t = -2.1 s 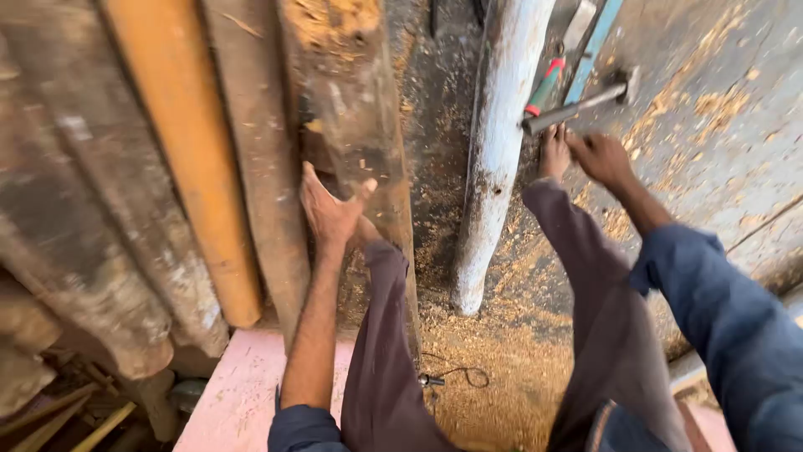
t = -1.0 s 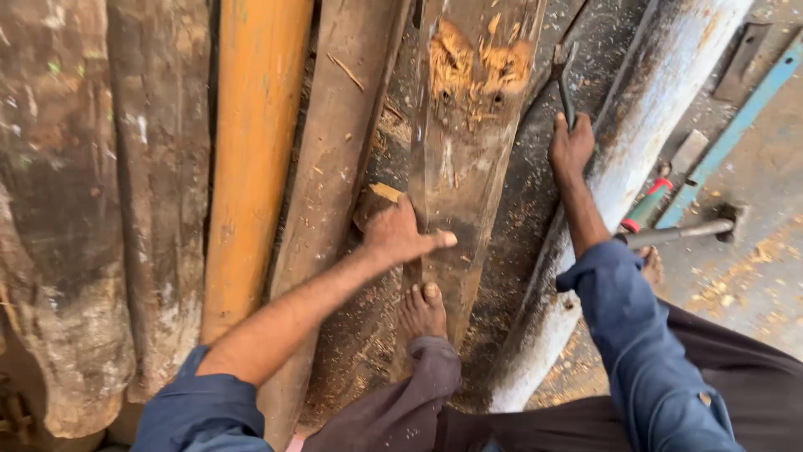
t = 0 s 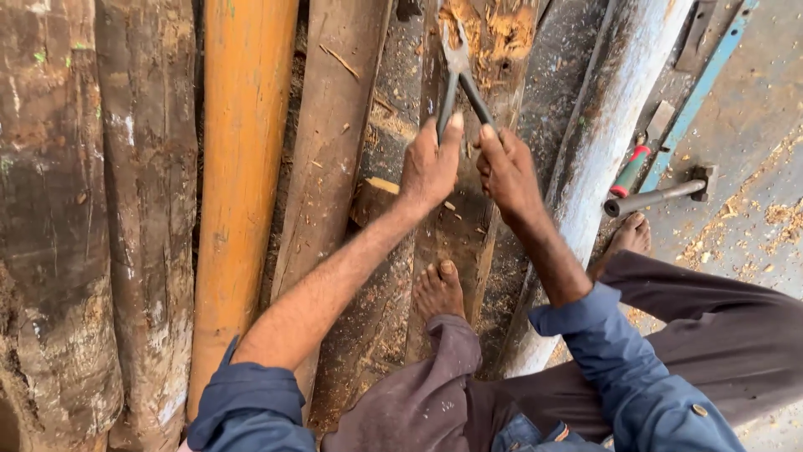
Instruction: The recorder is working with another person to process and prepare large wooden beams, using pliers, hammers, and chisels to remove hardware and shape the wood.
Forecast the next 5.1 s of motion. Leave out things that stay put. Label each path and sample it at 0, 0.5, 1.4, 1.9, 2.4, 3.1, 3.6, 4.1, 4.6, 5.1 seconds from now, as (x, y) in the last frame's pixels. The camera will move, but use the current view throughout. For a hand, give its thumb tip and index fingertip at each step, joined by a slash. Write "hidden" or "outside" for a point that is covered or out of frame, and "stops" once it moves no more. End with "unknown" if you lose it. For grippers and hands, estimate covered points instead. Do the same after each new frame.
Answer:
dark-handled steel pliers: (462, 85) (469, 88) (509, 68) (524, 78) (523, 75) (510, 72) (562, 124) (540, 140) (514, 133) (483, 74)
left hand: (455, 124)/(452, 141) (455, 124)/(450, 142) (504, 84)/(549, 84) (522, 83)/(555, 73) (534, 79)/(557, 82) (525, 90)/(549, 95) (481, 156)/(500, 153) (531, 166)/(532, 158) (506, 156)/(502, 157) (471, 102)/(466, 90)
right hand: (486, 132)/(479, 152) (501, 131)/(490, 151) (513, 133)/(541, 98) (551, 154)/(576, 95) (549, 130)/(575, 103) (526, 123)/(549, 113) (580, 167)/(595, 142) (548, 207)/(548, 175) (528, 187)/(520, 171) (497, 134)/(487, 140)

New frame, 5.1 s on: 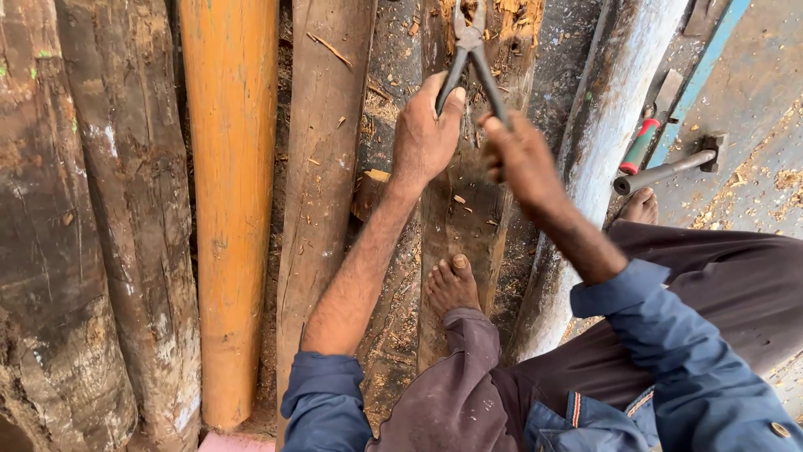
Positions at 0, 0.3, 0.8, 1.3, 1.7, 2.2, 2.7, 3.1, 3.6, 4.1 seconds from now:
dark-handled steel pliers: (469, 63) (450, 71) (445, 56) (423, 38) (412, 39) (409, 43) (418, 55) (401, 69) (407, 68) (414, 80)
metal-handled hammer: (678, 166) (678, 166) (678, 166) (665, 166) (686, 148) (636, 73) (519, 113) (482, 116) (462, 115) (570, 168)
left hand: (458, 92)/(452, 80) (446, 88)/(436, 81) (425, 120)/(403, 70) (384, 83)/(374, 54) (368, 82)/(364, 53) (368, 84)/(360, 55) (377, 75)/(366, 60) (377, 85)/(367, 68) (380, 85)/(371, 67) (410, 133)/(399, 107)
right hand: (489, 125)/(478, 131) (447, 137)/(438, 144) (496, 172)/(476, 176) (652, 150)/(680, 166) (670, 138)/(666, 144) (593, 123)/(581, 139) (502, 156)/(500, 166) (474, 155)/(478, 166) (461, 152)/(470, 177) (550, 200)/(545, 220)

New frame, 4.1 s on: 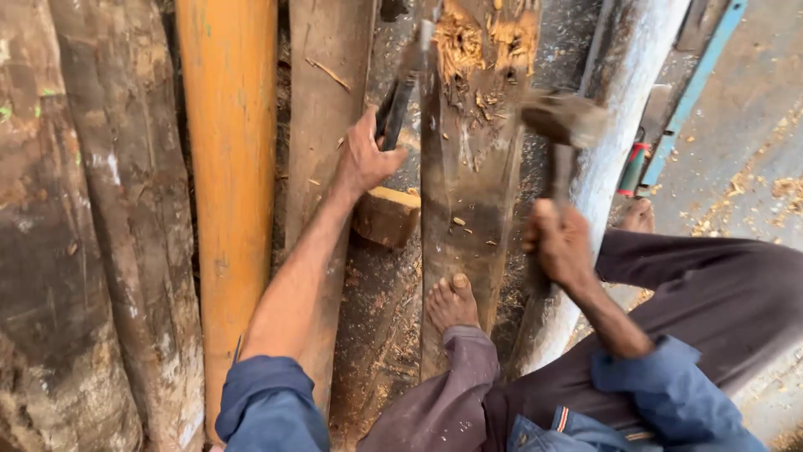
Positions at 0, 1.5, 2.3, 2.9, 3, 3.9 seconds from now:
dark-handled steel pliers: (401, 90) (468, 113) (449, 58) (451, 68) (447, 68) (462, 71)
metal-handled hammer: (560, 169) (526, 171) (517, 169) (552, 164) stops
left hand: (401, 142)/(389, 117) (462, 192)/(466, 135) (394, 113)/(438, 38) (397, 104)/(464, 44) (402, 112)/(457, 47) (477, 149)/(422, 70)
right hand: (540, 203)/(537, 222) (557, 144)/(561, 147) (503, 178)/(508, 181) (476, 86)/(473, 87) (463, 72)/(449, 86) (474, 77)/(467, 93)

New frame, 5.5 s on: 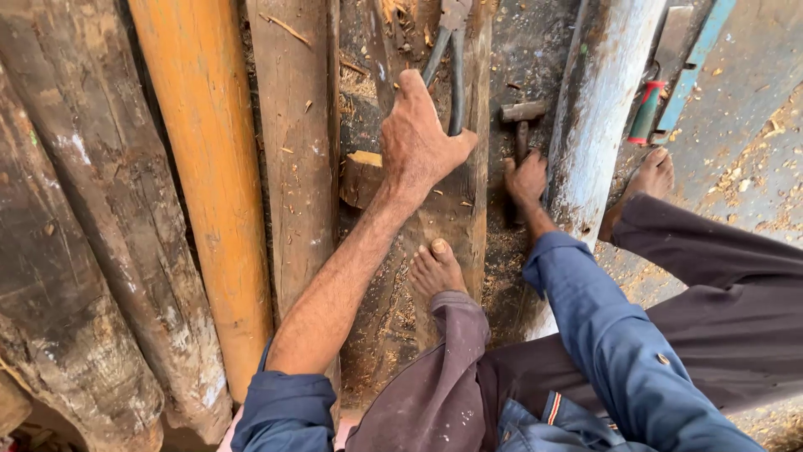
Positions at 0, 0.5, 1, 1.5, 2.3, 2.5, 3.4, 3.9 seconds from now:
dark-handled steel pliers: (447, 55) (447, 54) (450, 49) (452, 44) (457, 42) (465, 43) (478, 64) (437, 118)
metal-handled hammer: (522, 141) (530, 135) (536, 83) (525, 69) (532, 75) (585, 84) (664, 159) (664, 159)
left hand: (466, 126)/(417, 80) (459, 130)/(415, 87) (461, 128)/(417, 83) (460, 132)/(417, 85) (456, 128)/(420, 79) (456, 133)/(420, 82) (479, 145)/(445, 97) (452, 176)/(414, 130)
right hand: (509, 157)/(537, 149) (525, 137)/(535, 144) (536, 100)/(547, 107) (526, 100)/(543, 100) (536, 103)/(555, 102) (552, 110)/(565, 116) (731, 37)/(733, 43) (718, 7)/(757, 9)

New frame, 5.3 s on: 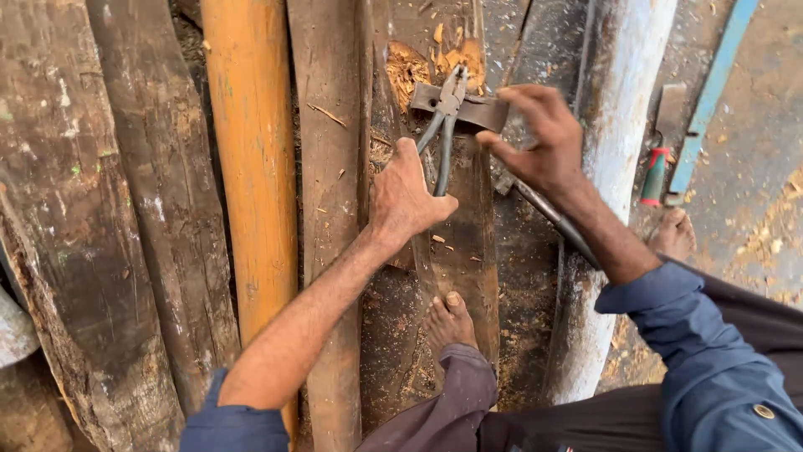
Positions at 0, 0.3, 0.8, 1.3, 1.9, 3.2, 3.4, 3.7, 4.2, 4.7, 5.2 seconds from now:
dark-handled steel pliers: (443, 123) (438, 129) (434, 135) (433, 126) (431, 122) (432, 124) (420, 157) (431, 159) (459, 152) (440, 91) (455, 91)
metal-handled hammer: (542, 211) (542, 211) (517, 217) (523, 219) (432, 207) (522, 180) (543, 201) (527, 213) (498, 240) stops
left hand: (444, 198)/(411, 158) (439, 201)/(408, 164) (442, 201)/(404, 166) (433, 189)/(406, 162) (425, 186)/(400, 153) (448, 189)/(408, 170) (440, 203)/(407, 199) (424, 183)/(416, 201) (463, 174)/(456, 193) (444, 110)/(475, 135) (450, 119)/(479, 130)
right hand: (484, 130)/(504, 95) (509, 187)/(530, 176) (526, 218)/(537, 213) (530, 201)/(533, 208) (468, 176)/(485, 187) (524, 177)/(526, 191) (533, 195)/(546, 211) (525, 223)/(538, 217) (477, 200)/(508, 154) (508, 37)/(492, 44) (475, 86)/(465, 63)

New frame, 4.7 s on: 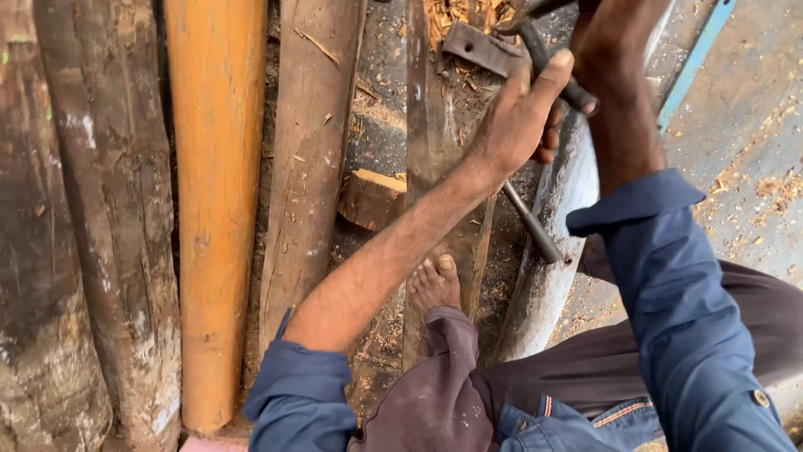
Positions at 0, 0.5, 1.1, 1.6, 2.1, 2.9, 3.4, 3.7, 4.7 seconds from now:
dark-handled steel pliers: (542, 40) (563, 43) outside outside (621, 23) (612, 38) (524, 74) (604, 37) (628, 18)
left hand: (559, 61)/(564, 98) (559, 73)/(557, 94) (595, 34)/outside (597, 29)/outside (604, 27)/outside (607, 14)/outside outside (597, 42)/(571, 30) (594, 52)/(585, 20)
right hand: outside (605, 38)/(587, 13) outside outside outside (628, 18)/(628, 10) (519, 68)/(555, 27) (605, 16)/(616, 1) (635, 14)/outside

